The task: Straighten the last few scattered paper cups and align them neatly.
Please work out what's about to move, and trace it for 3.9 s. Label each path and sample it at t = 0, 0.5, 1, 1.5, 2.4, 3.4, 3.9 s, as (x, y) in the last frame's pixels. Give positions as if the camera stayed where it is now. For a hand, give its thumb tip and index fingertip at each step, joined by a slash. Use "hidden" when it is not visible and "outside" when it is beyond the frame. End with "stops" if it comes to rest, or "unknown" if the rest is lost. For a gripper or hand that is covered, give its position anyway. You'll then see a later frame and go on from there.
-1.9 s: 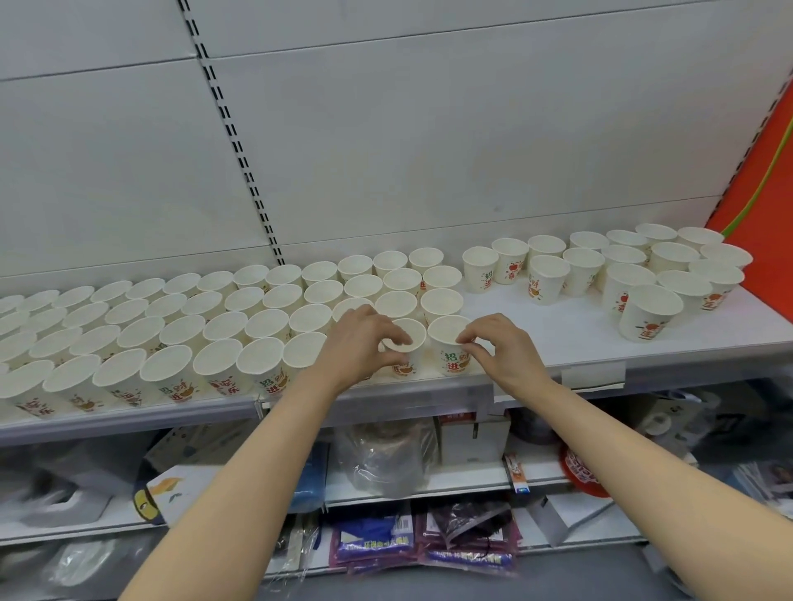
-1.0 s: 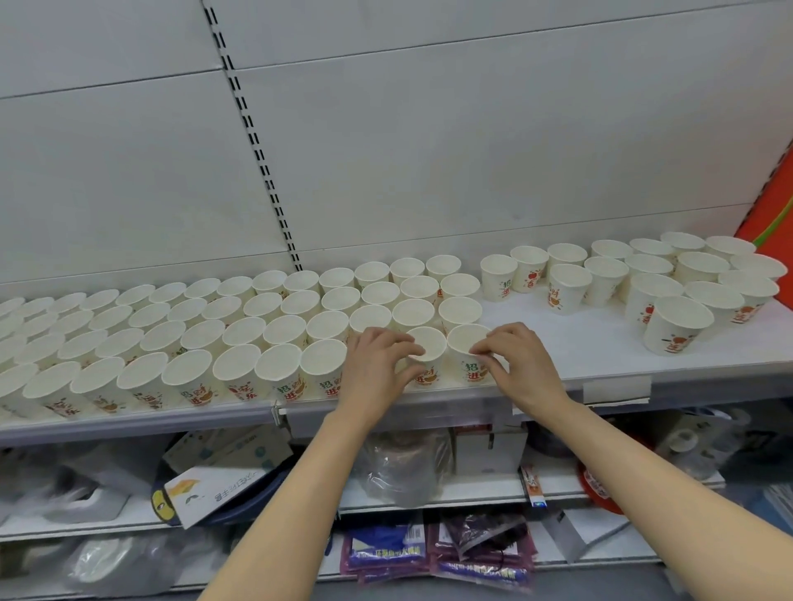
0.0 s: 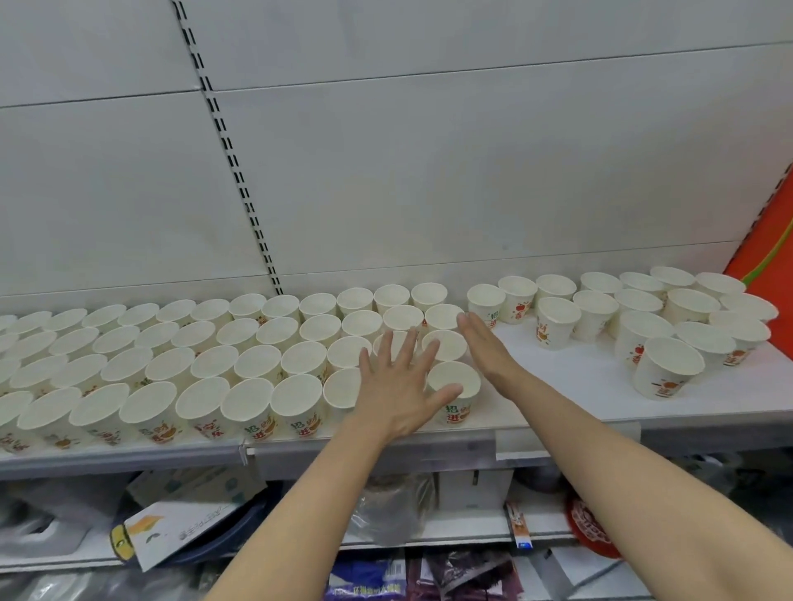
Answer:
white printed paper cup: (556, 321) (556, 321) (556, 321) (556, 321) (524, 322) (491, 317) (491, 317)
white printed paper cup: (593, 313) (593, 313) (593, 313) (593, 313) (568, 326) (515, 326) (512, 325)
left hand: (456, 381)/(435, 337) (445, 370)/(429, 333) (506, 301)/(498, 290) (472, 300)/(474, 301) (511, 323)/(515, 319) (488, 332)/(490, 318) (494, 313)/(491, 306)
right hand: (457, 308)/(454, 312) (474, 316)/(468, 315) (534, 293)/(525, 282) (513, 298)/(510, 300) (586, 323)/(579, 321) (527, 326)/(522, 314) (536, 317)/(534, 309)

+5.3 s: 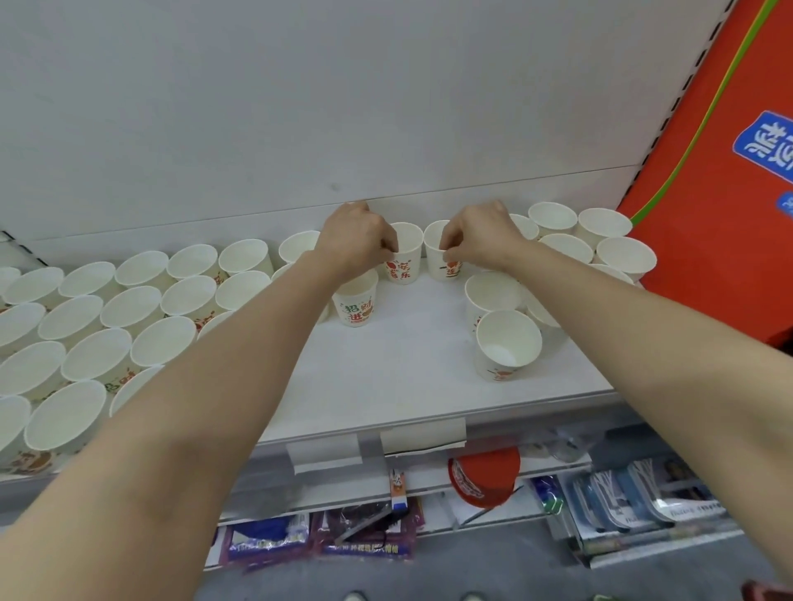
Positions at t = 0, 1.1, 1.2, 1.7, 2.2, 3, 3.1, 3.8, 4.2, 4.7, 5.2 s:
white printed paper cup: hidden (499, 267) (496, 248) (459, 282) (450, 283) (455, 273) stops
white printed paper cup: (493, 296) (441, 266) (417, 267) (405, 278) (404, 292) (402, 273) stops
white printed paper cup: (543, 310) (543, 310) (543, 310) (543, 310) (543, 310) (550, 318) (551, 316) (387, 336) (376, 333) stops
white printed paper cup: (508, 343) (508, 343) (508, 343) (508, 343) (508, 343) (493, 347) (470, 345) (306, 344) (306, 342) (307, 341) (316, 340)
left hand: (389, 248)/(398, 246) (418, 272)/(419, 264) (395, 269)/(395, 263) (385, 273)/(386, 264) (403, 297)/(406, 287) (497, 353)/(492, 345) (470, 353)/(466, 345) (312, 356)/(308, 330) (313, 357)/(316, 334) (325, 356)/(308, 278) (337, 329)/(320, 282)
right hand: (447, 254)/(442, 252) (516, 262)/(509, 258) (505, 245)/(500, 238) (467, 276)/(459, 270) (467, 286)/(457, 286) (569, 339)/(563, 323) (569, 333)/(565, 322) (397, 348)/(393, 336) (382, 347)/(381, 340) (349, 360)/(367, 344) (346, 358)/(369, 349)

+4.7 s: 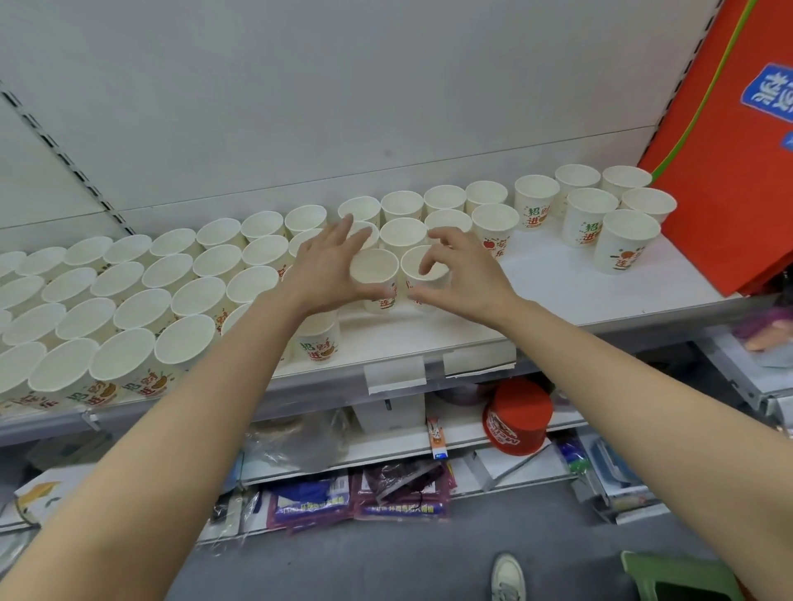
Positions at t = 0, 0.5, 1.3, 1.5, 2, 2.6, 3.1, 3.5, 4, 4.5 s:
white printed paper cup: (589, 216) (589, 216) (589, 216) (589, 216) (589, 216) (593, 205) (490, 265) (481, 264) (473, 262) (471, 262)
white printed paper cup: (626, 239) (626, 239) (626, 239) (626, 239) (626, 239) (628, 240) (535, 260) (531, 260) (518, 258) (521, 256)
left hand: (392, 290)/(371, 229) (398, 271)/(377, 236) (397, 265)/(381, 231) (411, 268)/(397, 231) (546, 220)/(544, 200) (590, 204)/(584, 208) (491, 264)/(487, 266) (480, 262)/(475, 262) (470, 267)/(464, 253) (396, 286)/(386, 247)
right hand: (413, 293)/(427, 281) (409, 293)/(428, 286) (428, 284)/(432, 279) (432, 274)/(435, 256) (644, 242)/(645, 224) (645, 251)/(644, 241) (548, 266)/(547, 261) (533, 264)/(535, 257) (517, 267)/(522, 264) (501, 280)/(530, 213)

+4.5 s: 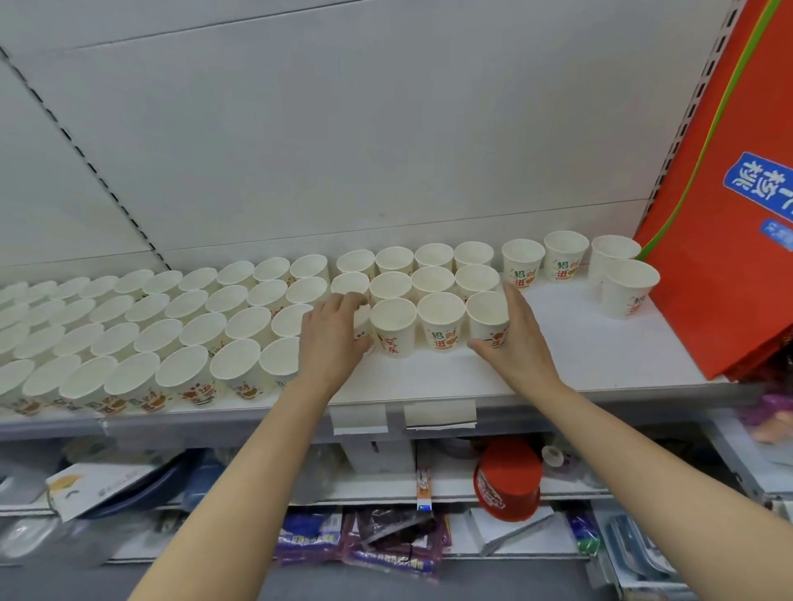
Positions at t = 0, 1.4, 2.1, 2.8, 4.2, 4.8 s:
white printed paper cup: (522, 263) (522, 263) (526, 265) (461, 266) (339, 360) (343, 363)
white printed paper cup: (628, 288) (628, 288) (625, 287) (576, 303) (394, 363) (392, 362)
white printed paper cup: (358, 322) (338, 319) stops
left hand: (370, 336)/(364, 300) (440, 325)/(425, 321) (523, 257)/(524, 257) (461, 251)/(454, 258) (332, 372)/(321, 356) (340, 373)/(338, 360)
right hand: (469, 339)/(500, 279) (462, 325)/(500, 288) (624, 305)/(637, 281) (570, 299)/(577, 296) (386, 376)/(398, 364) (386, 373)/(395, 366)

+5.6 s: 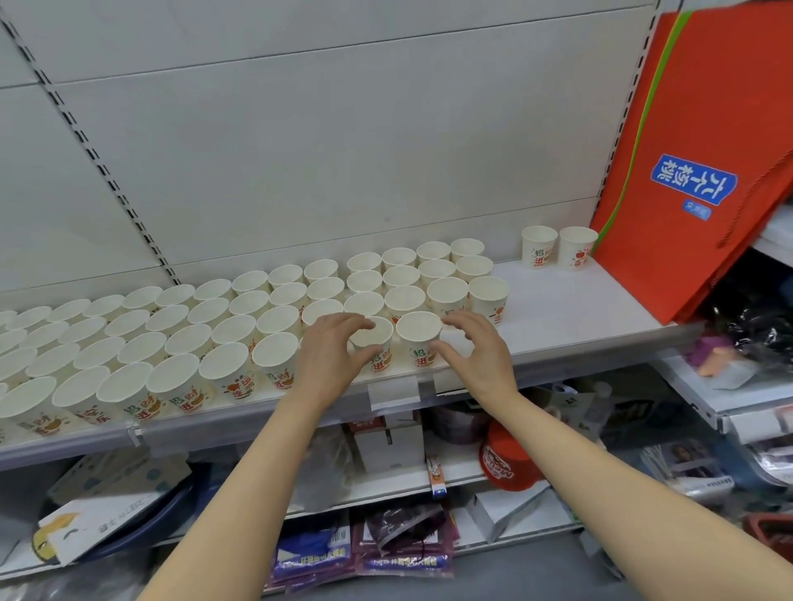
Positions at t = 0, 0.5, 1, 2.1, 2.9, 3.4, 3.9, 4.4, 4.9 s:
white printed paper cup: (538, 245) (538, 245) (538, 245) (478, 271) (463, 320) (461, 338) (462, 324) stops
white printed paper cup: (576, 247) (576, 247) (576, 247) (558, 271) (497, 319) stops
left hand: (383, 346)/(373, 325) (511, 350)/(499, 327) (533, 242)/(519, 219) (489, 271)/(479, 249) (493, 313)/(454, 274) (489, 293)/(466, 286) (472, 328)/(460, 323) (459, 333)/(443, 315) (476, 330)/(466, 328)
right hand: (432, 341)/(441, 322) (543, 353)/(544, 331) (591, 275)/(594, 260) (552, 278)/(566, 247) (491, 331)/(508, 287) (500, 334)/(508, 286) (495, 333)/(505, 287) (503, 327)/(516, 289) (500, 326)/(497, 321)

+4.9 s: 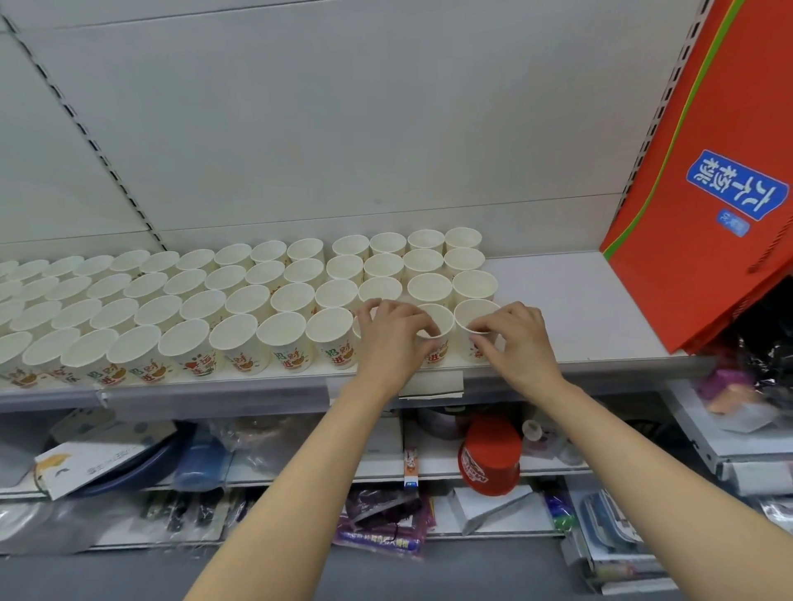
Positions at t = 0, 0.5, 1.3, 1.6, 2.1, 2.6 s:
white printed paper cup: (432, 333) (379, 335) (441, 331) stops
white printed paper cup: (368, 326) (373, 327) (382, 329) (384, 332) (389, 337) (389, 337)
left hand: (445, 337)/(435, 333) (391, 339)/(379, 325) (340, 346)/(332, 338) (303, 352)/(283, 316) (249, 348)/(246, 334) (159, 379)/(143, 330)
right hand: (472, 335)/(471, 329) (429, 342)/(432, 325) (378, 342)/(374, 332) (340, 342)/(339, 319) (281, 347)/(287, 340) (197, 376)/(206, 339)

